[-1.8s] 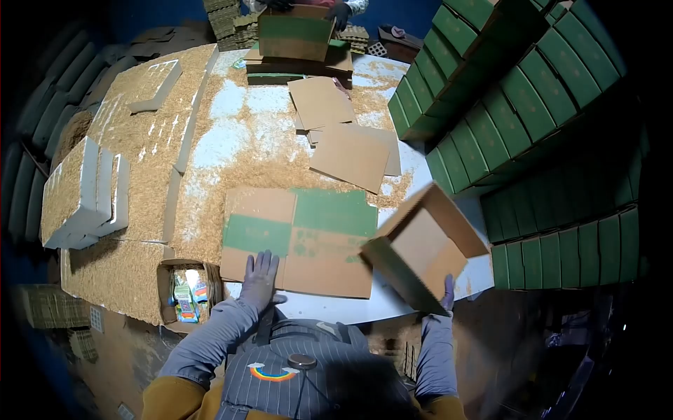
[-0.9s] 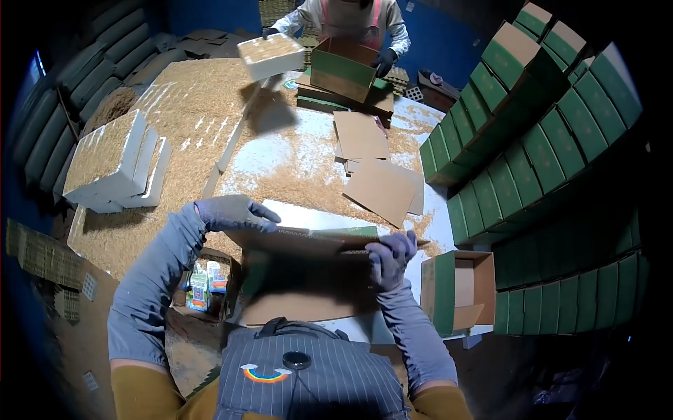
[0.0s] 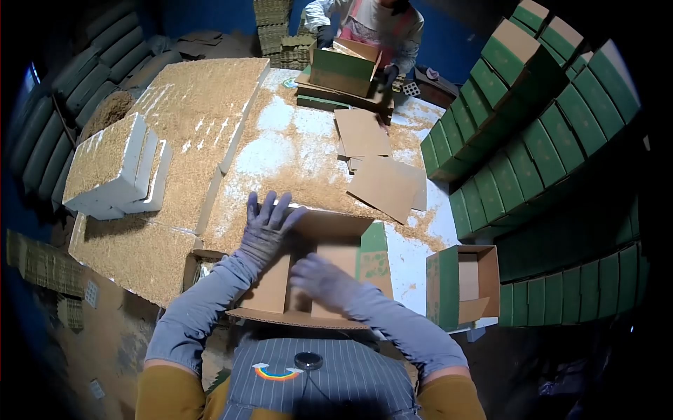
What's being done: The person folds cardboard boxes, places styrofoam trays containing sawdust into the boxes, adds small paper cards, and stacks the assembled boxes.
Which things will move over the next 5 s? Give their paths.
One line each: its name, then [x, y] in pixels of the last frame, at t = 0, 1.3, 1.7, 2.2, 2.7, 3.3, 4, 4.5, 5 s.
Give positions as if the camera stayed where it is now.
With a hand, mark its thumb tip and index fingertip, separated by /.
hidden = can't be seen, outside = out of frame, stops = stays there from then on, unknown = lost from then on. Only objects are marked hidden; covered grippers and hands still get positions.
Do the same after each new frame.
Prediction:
green cardboard box: [310, 271] [348, 265] [345, 267] [336, 269] [329, 311] [322, 270] [317, 271] stops
styrofoam tray of sawdust: [158, 260] [158, 260] [154, 265] [164, 244] [325, 254] [323, 271] [312, 274] stops
brown cardboard sheet: [383, 189] [383, 189] [383, 189] [383, 189] [383, 189] [383, 182] [380, 167] [388, 188] [396, 197]
brown cardboard sheet: hidden hidden hidden hidden hidden hidden [316, 186] [178, 208] [178, 208]
left hand: [294, 235]/[300, 207] [143, 289]/[135, 292] [138, 284]/[132, 298] [120, 274]/[130, 264] [275, 244]/[269, 228] [296, 256]/[287, 234] [303, 182]/[297, 169] [224, 286]/[212, 275] [229, 267]/[225, 255]
right hand: [308, 296]/[302, 287] [391, 242]/[389, 241] [387, 240]/[385, 238] [385, 240]/[381, 238] [376, 232]/[371, 232] [397, 212]/[398, 192] [429, 200]/[423, 192] [425, 242]/[430, 228] [430, 263]/[434, 247]

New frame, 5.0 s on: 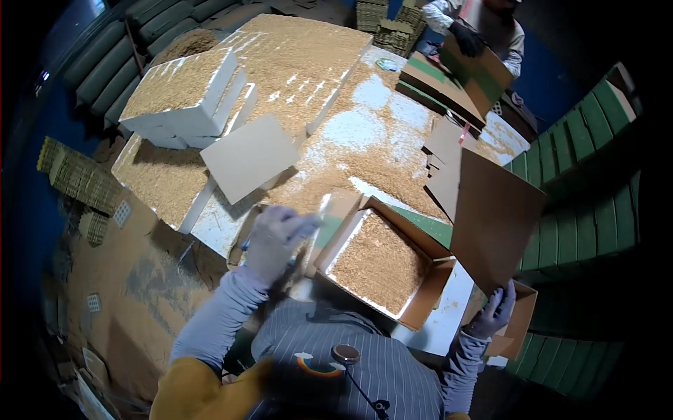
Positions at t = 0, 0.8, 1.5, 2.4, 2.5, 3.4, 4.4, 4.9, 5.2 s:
green cardboard box: [384, 262] [384, 262] [464, 319] [518, 317] [517, 309] stops
green cardboard box: [336, 226] [336, 226] [336, 226] [336, 226] [409, 250] [406, 275] [411, 266] [407, 270] [395, 279]
brown cardboard sheet: [494, 218] [397, 269] [464, 323] [515, 324] stops
left hand: [310, 237]/[308, 223] [361, 215]/[364, 205] [457, 260]/[450, 257] [465, 302]/[471, 284] [444, 299]/[451, 270] [385, 269]/[380, 245] [412, 221]/[428, 194] [366, 226]/[367, 216] [243, 133]/[224, 131]
right hand: [499, 291]/[507, 277] [455, 288]/[456, 284] [455, 353]/[455, 342] [504, 356]/[495, 350] [478, 355]/[467, 354] [458, 283]/[469, 261] [441, 320]/[445, 292] [479, 260]/[472, 243] [456, 266]/[454, 263]

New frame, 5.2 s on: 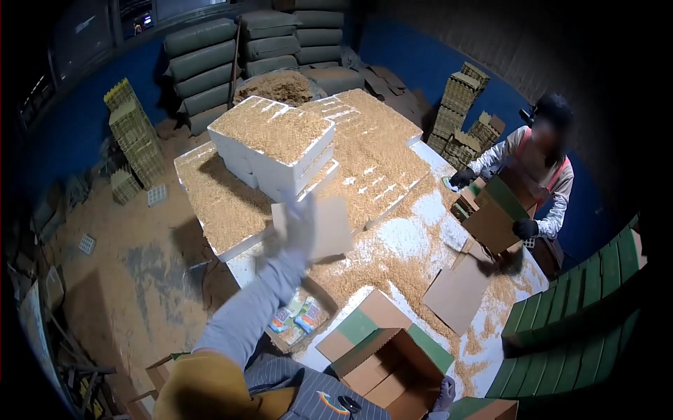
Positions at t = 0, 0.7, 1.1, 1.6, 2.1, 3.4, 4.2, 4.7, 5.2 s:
green cardboard box: [391, 376] [390, 373] [399, 397] [387, 372] [367, 340] [405, 371] [402, 371] outside outside
styrofoam tray of sawdust: [291, 139] [346, 165] [460, 357] [396, 367] [377, 347] hidden hidden hidden hidden
brown cardboard sheet: [321, 228] [321, 228] [321, 228] [321, 228] [306, 230] [399, 374] [403, 376] hidden outside
left hand: [326, 215]/[307, 201] [319, 167]/[326, 179] [433, 352]/[423, 314] [373, 364]/[377, 330] [319, 324]/[321, 313] [388, 365]/[390, 358] [383, 356]/[375, 342] [472, 414]/[475, 394] [458, 410]/[462, 405]
right hand: [446, 380]/[445, 377] [443, 382]/[442, 378] [462, 371]/[454, 369] [444, 368]/[439, 364] [323, 223]/[324, 191] [374, 397]/[371, 395] [406, 396]/[415, 388] unknown

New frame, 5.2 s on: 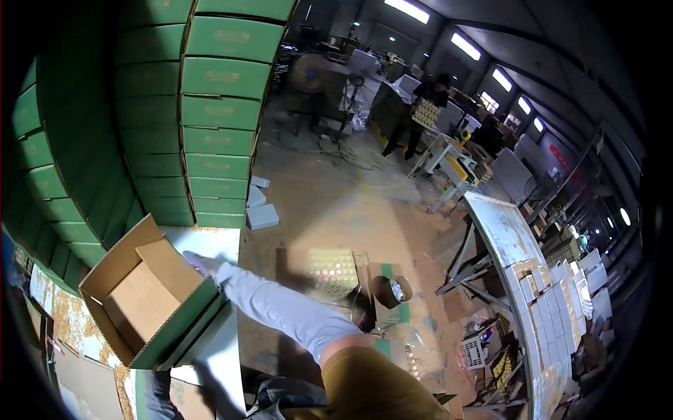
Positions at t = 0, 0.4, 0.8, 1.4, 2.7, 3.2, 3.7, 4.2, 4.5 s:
green cardboard box: [189, 399] [194, 417] outside hidden outside outside outside outside outside
left hand: [157, 355]/[152, 345] outside/[172, 409] outside unknown
right hand: [186, 257]/[186, 257] [197, 393]/[192, 376] [171, 390]/[161, 373] outside outside [119, 414]/[125, 412] [130, 412]/[133, 409] outside [128, 419]/outside

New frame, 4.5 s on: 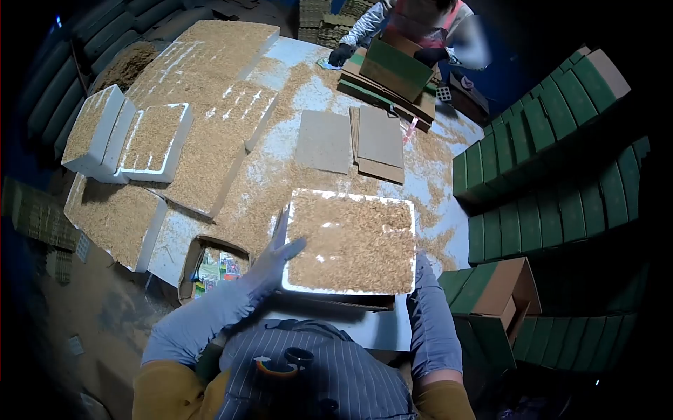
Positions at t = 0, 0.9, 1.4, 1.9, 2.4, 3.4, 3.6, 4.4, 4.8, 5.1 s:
green cardboard box: [342, 301] [327, 272] [327, 272] [327, 272] [327, 272] [327, 272] [327, 272] [327, 272] [334, 288] [417, 391]
styrofoam tray of sawdust: [350, 243] [321, 275] [321, 275] [321, 275] [321, 275] [321, 275] [321, 275] hidden hidden hidden
brown cardboard sheet: [324, 142] [316, 137] [362, 197] [350, 216] [401, 225] [521, 222] [447, 250] [328, 276] [332, 288] [414, 397]
small printed paper card: hidden hidden [215, 261] [300, 243] [366, 214] [299, 167] hidden hidden hidden hidden
left hand: [301, 242]/[292, 214] [249, 274]/[246, 267] [218, 268]/[215, 262] [281, 246]/[287, 235] [352, 216]/[358, 206] [293, 186]/[298, 175] [311, 260]/[318, 248] [279, 245]/[284, 229] [314, 275]/[305, 267] [431, 317]/[427, 301]
right hand: [402, 242]/[395, 241] [333, 163]/[353, 154] [403, 202]/[401, 199] [408, 229]/[414, 222] [412, 244]/[417, 242] [499, 268]/[502, 260] [437, 304]/[441, 293] [382, 294]/[383, 283] [365, 311]/[377, 294] outside/[408, 413]

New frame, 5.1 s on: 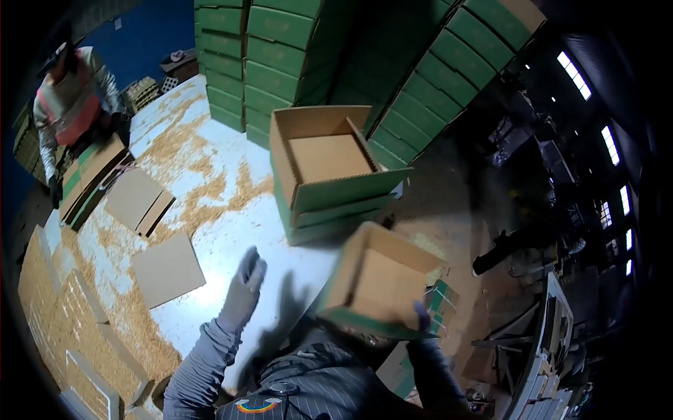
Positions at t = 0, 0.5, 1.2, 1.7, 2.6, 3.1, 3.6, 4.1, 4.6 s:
green cardboard box: [381, 281] [373, 135] [306, 156] stops
bundle of flat cardboard boxes: hidden hidden [402, 370] [402, 370] [404, 363] [218, 334] [199, 342] [138, 354] [138, 354]
brown cardboard sheet: [387, 286] [365, 150] hidden hidden hidden hidden hidden hidden hidden
left hand: [258, 265]/[251, 253] [287, 173]/[288, 172] [326, 325]/[329, 323] [362, 384]/[356, 381] [377, 387]/[367, 361] [213, 391]/[186, 372] [154, 366]/[141, 363] [139, 405]/[141, 402] [160, 388]/[161, 364]
right hand: [415, 303]/[405, 296] [419, 140]/[405, 139] [380, 416]/[374, 415] [403, 392]/[409, 392] [391, 411]/[384, 404] [226, 394]/[231, 401] [239, 287]/[241, 274] [189, 318]/[166, 300] [191, 382]/[193, 374]

